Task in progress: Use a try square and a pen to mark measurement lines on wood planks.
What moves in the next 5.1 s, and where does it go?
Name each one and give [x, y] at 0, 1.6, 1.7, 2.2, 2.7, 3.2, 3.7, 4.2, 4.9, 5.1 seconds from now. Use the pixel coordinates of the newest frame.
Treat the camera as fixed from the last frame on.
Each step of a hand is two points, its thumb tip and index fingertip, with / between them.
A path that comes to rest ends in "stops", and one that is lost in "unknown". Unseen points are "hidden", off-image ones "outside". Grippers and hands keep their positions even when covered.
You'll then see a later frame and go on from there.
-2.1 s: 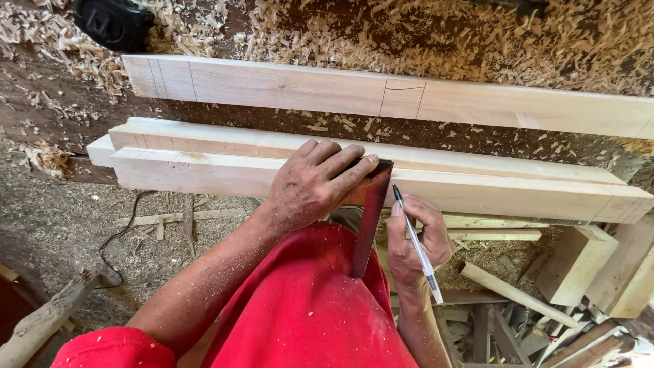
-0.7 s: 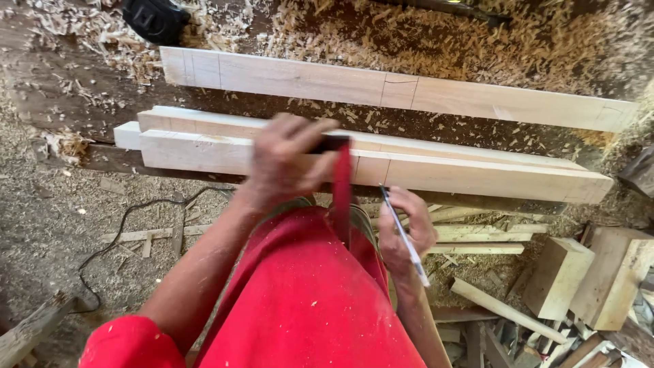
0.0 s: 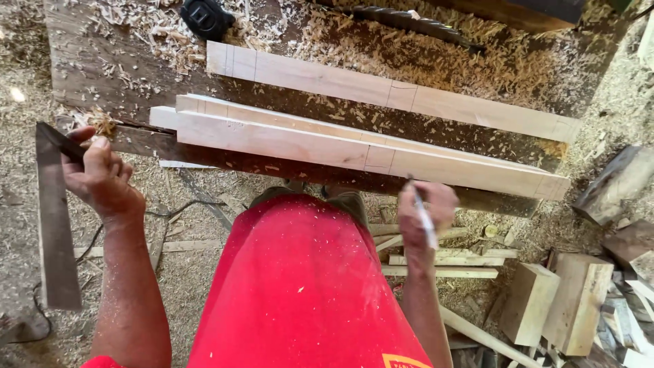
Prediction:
try square with dark handle: [53, 189] [188, 159] hidden hidden hidden [140, 241] [224, 198] [108, 209] [204, 162] [239, 147]
white ballpoint pen: [424, 217] [457, 88] [494, 107] [585, 141] [630, 148] [464, 103] [288, 139] [375, 83] [262, 117] [286, 94]
left hand: [104, 144]/[92, 132] [203, 120]/[191, 119] [251, 107]/[242, 106] unknown
right hand: [413, 185]/[412, 188] [430, 110]/[436, 111] [463, 120]/[469, 122] [554, 152]/[557, 153] [584, 161]/[590, 159] [465, 113]/[453, 105] [298, 149]/[290, 142] [373, 97]/[373, 103] [275, 141]/[267, 132] [290, 116]/[283, 109]

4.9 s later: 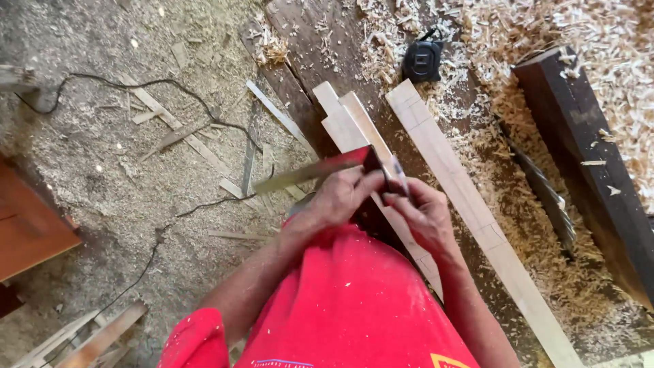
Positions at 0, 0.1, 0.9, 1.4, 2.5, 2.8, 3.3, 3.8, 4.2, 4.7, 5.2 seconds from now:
try square with dark handle: [332, 166] [353, 168] [353, 149] [362, 168] [364, 162] [363, 161] [348, 173] [364, 162] [359, 154] [355, 143] [356, 145]
white ballpoint pen: [399, 174] [424, 169] [405, 165] [418, 183] [423, 172] [413, 133] [372, 136] [443, 138] [415, 176] [411, 164] [451, 129]
left hand: [376, 174]/[383, 172] [362, 187]/[362, 188] [336, 153]/[333, 162] [346, 172]/[345, 179] [346, 167]/[346, 178] [346, 166]/[346, 178] [348, 168]/[347, 175] [347, 168]/[346, 179] [341, 160]/[338, 172] [336, 152]/[335, 163] [336, 152]/[335, 163]
right hand: [391, 199]/[389, 184] [413, 187]/[409, 175] [395, 172]/[395, 167] [406, 192]/[406, 182] [417, 177]/[418, 174] [389, 137]/[380, 144] [352, 148]/[354, 148] [414, 133]/[411, 134] [389, 159]/[389, 147] [385, 149]/[384, 137] [406, 120]/[402, 116]

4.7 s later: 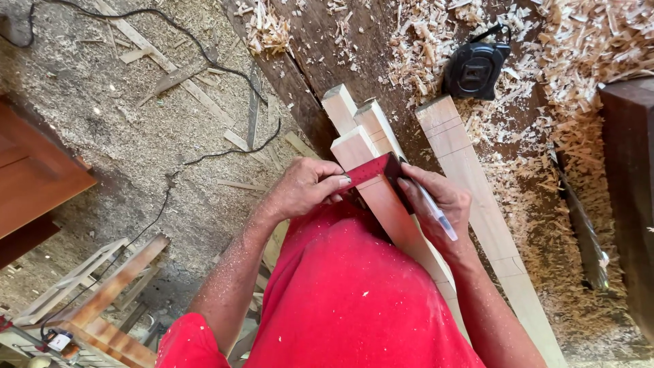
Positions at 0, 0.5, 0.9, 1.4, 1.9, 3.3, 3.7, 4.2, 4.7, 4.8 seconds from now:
try square with dark handle: [368, 171] [369, 173] [349, 182] [366, 170] [364, 164] [345, 175] [364, 168] [299, 106] [348, 115] [348, 114]
white ballpoint pen: [433, 209] [492, 187] [377, 151] [415, 152] [419, 173] [383, 152] [424, 136] [506, 197] [444, 147] [437, 148]
left hand: [344, 180]/[343, 189] [345, 181]/[343, 191] [343, 183]/[341, 189] [344, 180]/[342, 190] [341, 175]/[338, 187] [340, 172]/[337, 182] [342, 173]/[339, 185] [332, 147]/[309, 139] [367, 145]/[334, 140] [367, 144]/[334, 140]
right hand: [404, 183]/[405, 168] [435, 162]/[431, 155] [350, 163]/[356, 159] [431, 139]/[423, 130] [401, 183]/[398, 166] [351, 161]/[355, 158] [396, 135]/[397, 136] [488, 190]/[455, 186] [415, 142]/[407, 142] [412, 142]/[404, 143]

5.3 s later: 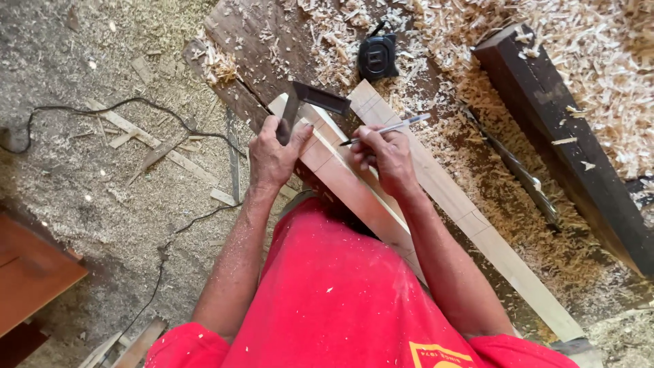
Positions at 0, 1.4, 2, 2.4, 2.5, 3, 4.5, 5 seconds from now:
try square with dark handle: [291, 107] [379, 74] [434, 309] [404, 296] [406, 319] outside outside [471, 358]
white ballpoint pen: [386, 129] [602, 366] [471, 323] [427, 350] outside outside outside outside
pale wood plank: [386, 225] [461, 208] [475, 193] stops
pale wood plank: [388, 202] [388, 202] [388, 202] [442, 274] [438, 268] [440, 255] [450, 318] [450, 318]
left hand: [310, 129]/[286, 135] [387, 95]/[354, 79] [422, 305]/[416, 289] [406, 260]/[427, 240] [397, 262]/[434, 241] [419, 259]/[448, 254] outside [500, 345]/[496, 338]
right hand: [368, 133]/[361, 140] [588, 348]/[588, 353] [447, 324]/[460, 306] [405, 340]/[419, 346] [400, 358]/[414, 366] outside outside outside/[445, 364]

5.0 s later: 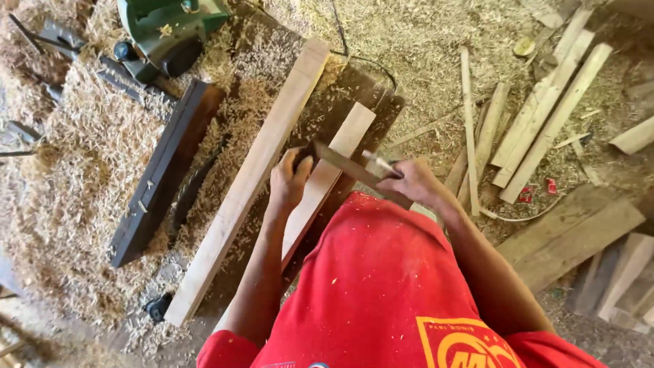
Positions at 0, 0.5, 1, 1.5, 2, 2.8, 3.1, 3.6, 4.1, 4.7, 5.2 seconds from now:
try square with dark handle: [349, 168] [366, 155] [365, 153] [364, 153] [350, 147] [374, 145] [376, 141] [372, 138] [364, 134] [380, 137] [377, 135]
white ballpoint pen: [381, 164] [453, 116] [417, 138] [402, 139] [365, 131] [412, 128] [418, 124] [403, 122] [381, 122] [414, 116] [409, 115]
left hand: [308, 163]/[313, 160] [329, 146]/[322, 131] [331, 145]/[320, 128] [331, 146]/[320, 129] [328, 147]/[319, 130] [339, 134]/[328, 119] [341, 132]/[329, 116] [341, 131]/[330, 115] [341, 134]/[331, 116] [344, 126]/[334, 111] [344, 126]/[332, 109]
right hand: [381, 188]/[383, 177] [431, 121]/[418, 136] [396, 130]/[389, 130] [381, 135]/[375, 134] [351, 129]/[348, 131] [394, 124]/[390, 125] [399, 120]/[395, 121] [384, 118]/[380, 120] [369, 120]/[366, 121] [397, 116]/[393, 117] [391, 115]/[386, 116]

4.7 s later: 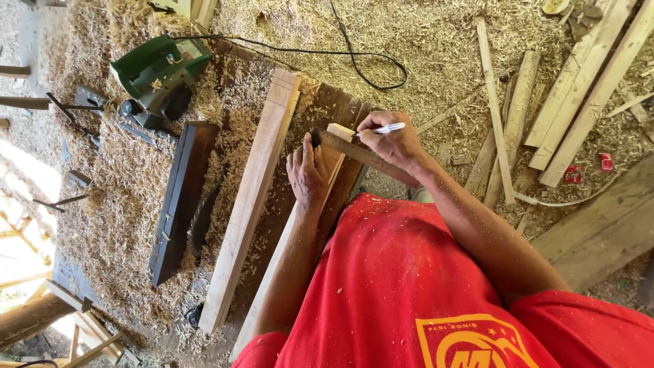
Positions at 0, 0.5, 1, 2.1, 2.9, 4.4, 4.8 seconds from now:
try square with dark handle: [356, 152] [353, 150] [339, 146] [231, 271] [236, 295] [241, 274] [239, 296]
white ballpoint pen: [381, 130] [376, 130] [354, 135] [371, 139] [352, 142] [354, 164] [370, 177]
left hand: [318, 147]/[306, 133] [317, 147]/[305, 132] [318, 149]/[306, 135] [232, 302]/[235, 293] [235, 322]/[239, 315] [235, 302]/[240, 298] [236, 326]/[238, 321]
right hand: [363, 133]/[361, 133] [357, 133]/[354, 134] [340, 134]/[340, 137] [356, 134]/[349, 142] [330, 141]/[329, 136] [360, 161]/[356, 158] [359, 164]/[355, 177]

